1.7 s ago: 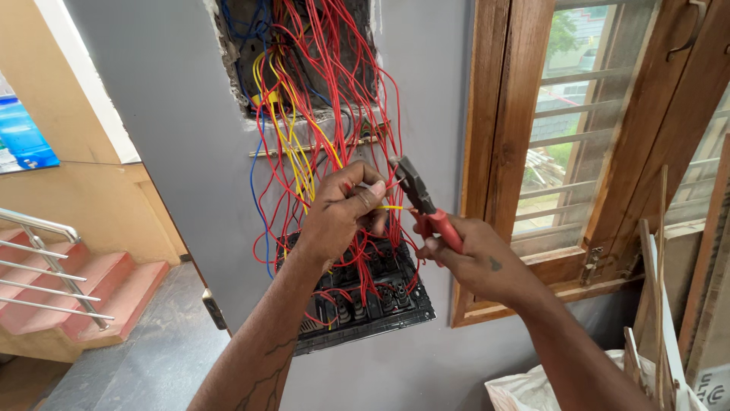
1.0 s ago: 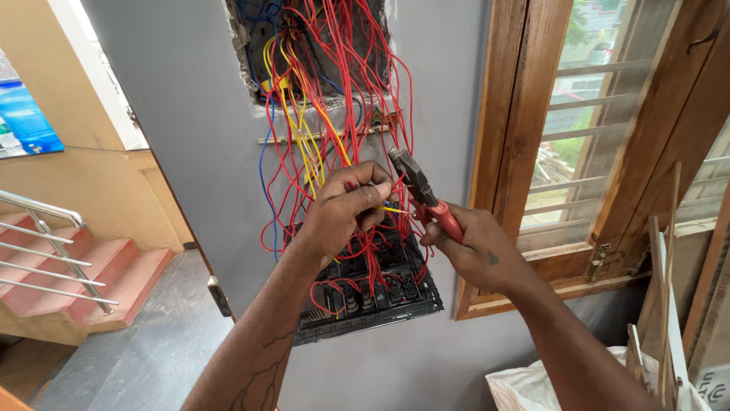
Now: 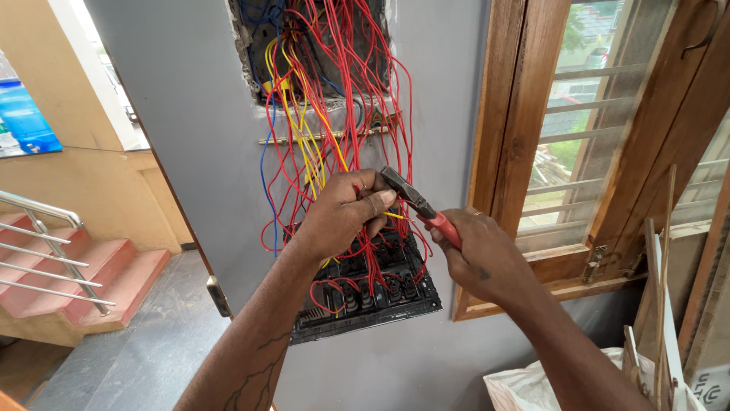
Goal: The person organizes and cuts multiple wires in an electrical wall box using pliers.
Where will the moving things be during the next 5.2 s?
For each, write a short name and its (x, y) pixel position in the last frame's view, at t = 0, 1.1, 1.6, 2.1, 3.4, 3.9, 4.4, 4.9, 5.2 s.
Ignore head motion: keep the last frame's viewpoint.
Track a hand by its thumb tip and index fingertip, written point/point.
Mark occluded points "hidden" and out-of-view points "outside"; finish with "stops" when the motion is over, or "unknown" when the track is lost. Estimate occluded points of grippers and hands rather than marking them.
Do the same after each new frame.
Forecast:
red-handled pliers: (425, 210) (468, 198) (460, 164) (486, 167) (453, 224) (447, 222) (448, 215) (432, 211) (423, 215)
bunch of red and yellow wires: (391, 207) (395, 198) (408, 197) (411, 194) (413, 180) (410, 183) (411, 186) (394, 194) (385, 193)
left hand: (392, 194)/(391, 206) (410, 204)/(388, 190) (404, 219)/(400, 185) (408, 198)/(395, 193) (419, 192)/(410, 192) (416, 192)/(408, 197) (419, 196)/(403, 204) (419, 191)/(393, 214) (396, 195)/(376, 219)
right hand: (435, 231)/(435, 220) (442, 216)/(439, 224) (411, 205)/(419, 194) (432, 193)/(442, 185) (447, 251)/(444, 255) (444, 248)/(437, 245) (446, 234)/(463, 238) (432, 234)/(445, 251) (416, 233)/(417, 259)

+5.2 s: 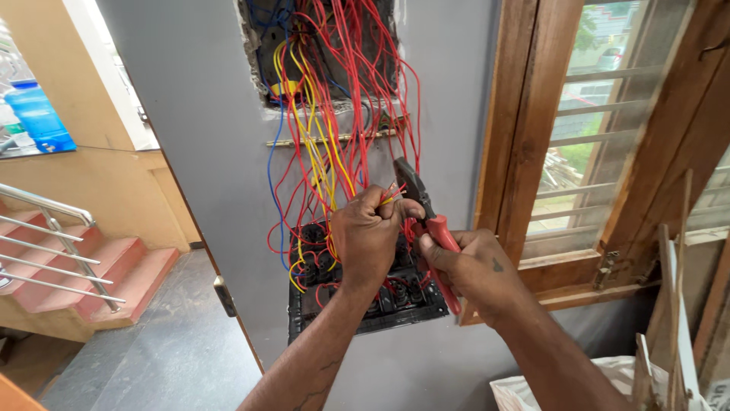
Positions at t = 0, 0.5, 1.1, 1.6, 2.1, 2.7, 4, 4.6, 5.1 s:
red-handled pliers: (430, 219) (482, 202) (465, 177) (465, 181) (454, 188) (448, 188) (442, 215) (458, 200) (431, 218)
bunch of red and yellow wires: (391, 196) (386, 202) (411, 176) (403, 184) (387, 183) (385, 189) (393, 197) (399, 189) (394, 201)
left hand: (403, 198)/(382, 222) (393, 207)/(379, 189) (400, 179)/(407, 170) (395, 195)/(399, 185) (381, 186)/(388, 194) (380, 193)/(386, 199) (389, 199)/(393, 206) (395, 194)/(400, 195) (385, 206)/(391, 198)
right hand: (423, 237)/(424, 263) (468, 207)/(448, 217) (418, 192)/(425, 173) (416, 183)/(417, 187) (410, 194)/(407, 189) (408, 194)/(403, 187) (405, 209)/(410, 197) (418, 199)/(417, 196) (409, 210)/(414, 204)

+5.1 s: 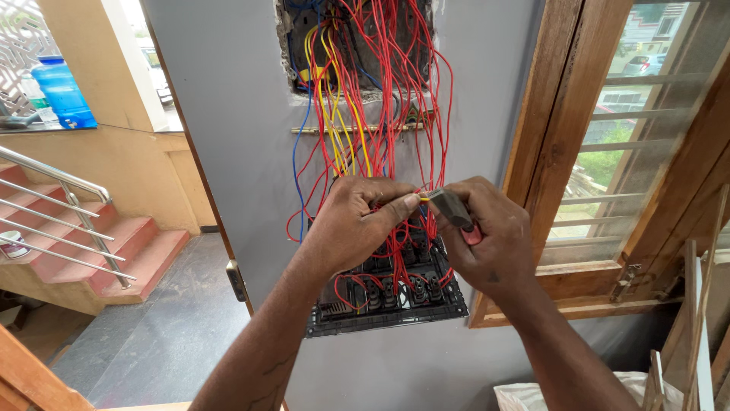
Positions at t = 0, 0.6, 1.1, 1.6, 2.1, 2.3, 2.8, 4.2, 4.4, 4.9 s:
red-handled pliers: (459, 217) (442, 235) (439, 232) (433, 241) (433, 247) (428, 229) (427, 224) (462, 210) (468, 194) (426, 225)
yellow-handled tester screwdriver: hidden hidden hidden (350, 261) (355, 251) (349, 248) (359, 247) (362, 254) (366, 257) hidden
left hand: (411, 201)/(417, 193) (415, 201)/(423, 195) (418, 204)/(426, 201) (418, 196)/(416, 197) (424, 195)/(422, 197) (417, 191)/(416, 195) (405, 182)/(406, 181) (404, 187)/(405, 188) (403, 189)/(405, 187) (405, 198)/(409, 195)
right hand: (436, 207)/(442, 200) (435, 220)/(440, 193) (437, 216)/(437, 194) (422, 223)/(438, 202) (428, 209)/(438, 196) (412, 204)/(430, 191) (413, 199)/(432, 189) (420, 193)/(431, 187) (418, 195)/(427, 196) (425, 222)/(427, 198)

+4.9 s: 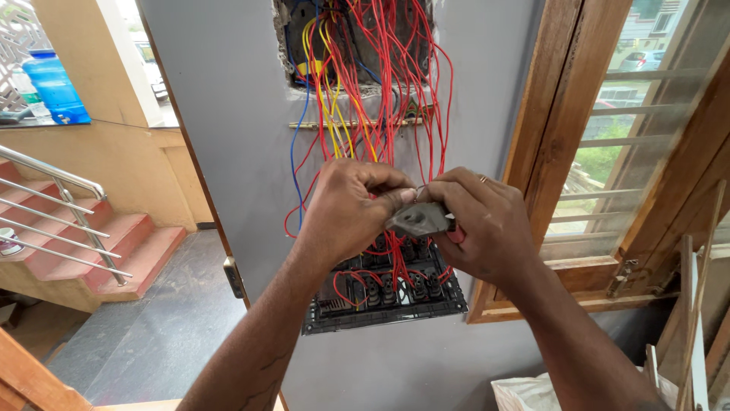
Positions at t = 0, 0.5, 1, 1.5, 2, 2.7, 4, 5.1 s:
red-handled pliers: (429, 221) (435, 231) (434, 232) (449, 212) (463, 220) (447, 237) (510, 233) (490, 241)
bunch of red and yellow wires: (416, 192) (422, 200) (423, 199) (420, 190) (420, 206) (426, 215) (416, 212) (414, 228)
left hand: (408, 194)/(411, 192) (415, 204)/(418, 200) (415, 199)/(413, 203) (413, 191)/(417, 191) (396, 217)/(407, 208) (409, 219)/(410, 212) (408, 215)/(412, 206) (408, 231)/(406, 229)
right hand: (428, 218)/(430, 194) (434, 212)/(441, 198) (415, 212)/(434, 187) (429, 201)/(436, 187) (432, 210)/(434, 224) (452, 237)/(441, 204) (493, 234)/(472, 231) (536, 272)/(536, 204)

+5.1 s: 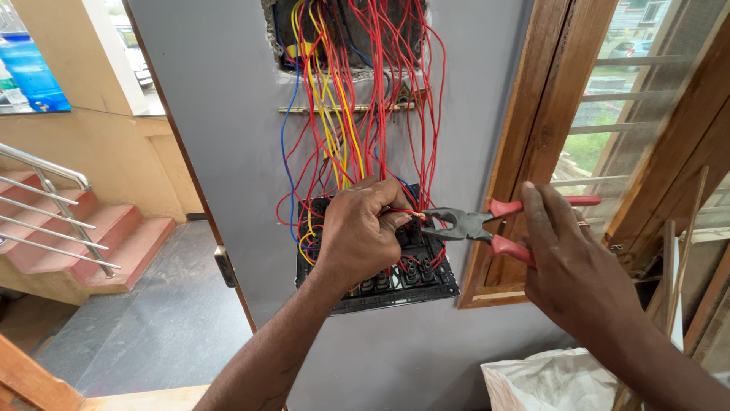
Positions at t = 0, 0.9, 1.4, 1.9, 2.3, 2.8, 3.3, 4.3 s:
red-handled pliers: (485, 226) (482, 246) (508, 287) (472, 236) (470, 261) (477, 265) (469, 298) (460, 304)
bunch of red and yellow wires: (408, 213) (406, 218) (411, 224) (404, 216) (393, 227) (409, 225) (412, 233) (409, 233)
left hand: (402, 217)/(400, 215) (388, 220)/(397, 217) (385, 224)/(405, 219) (387, 221)/(401, 210) (383, 225)/(396, 222) (388, 230)/(401, 227) stops
right hand: (531, 256)/(531, 188) (498, 262)/(504, 269) (516, 308)/(512, 312) (506, 274)/(508, 212) (486, 279)/(484, 262) (486, 284)/(482, 283) (479, 321)/(484, 354) (470, 319)/(458, 338)

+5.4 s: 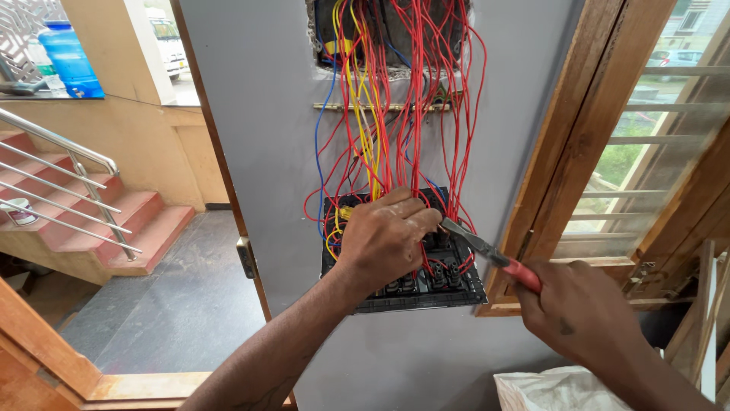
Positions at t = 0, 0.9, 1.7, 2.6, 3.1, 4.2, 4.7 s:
red-handled pliers: (504, 263) (504, 245) (579, 267) (513, 251) (492, 299) (490, 286) (517, 276)
yellow-handled tester screwdriver: (346, 212) (343, 217) (342, 212) (349, 220) hidden (360, 205) (346, 213)
left hand: (418, 229)/(429, 225) (418, 229)/(430, 223) (413, 231)/(430, 222) (423, 228)/(437, 220) (417, 233)/(442, 222) (421, 231)/(444, 223) (416, 230)/(430, 223)
right hand: (510, 281)/(529, 286) (524, 273)/(541, 231) (578, 340)/(565, 320) (556, 297)/(559, 251) (518, 319)/(510, 350) (509, 306)/(498, 326) (548, 311)/(530, 267)

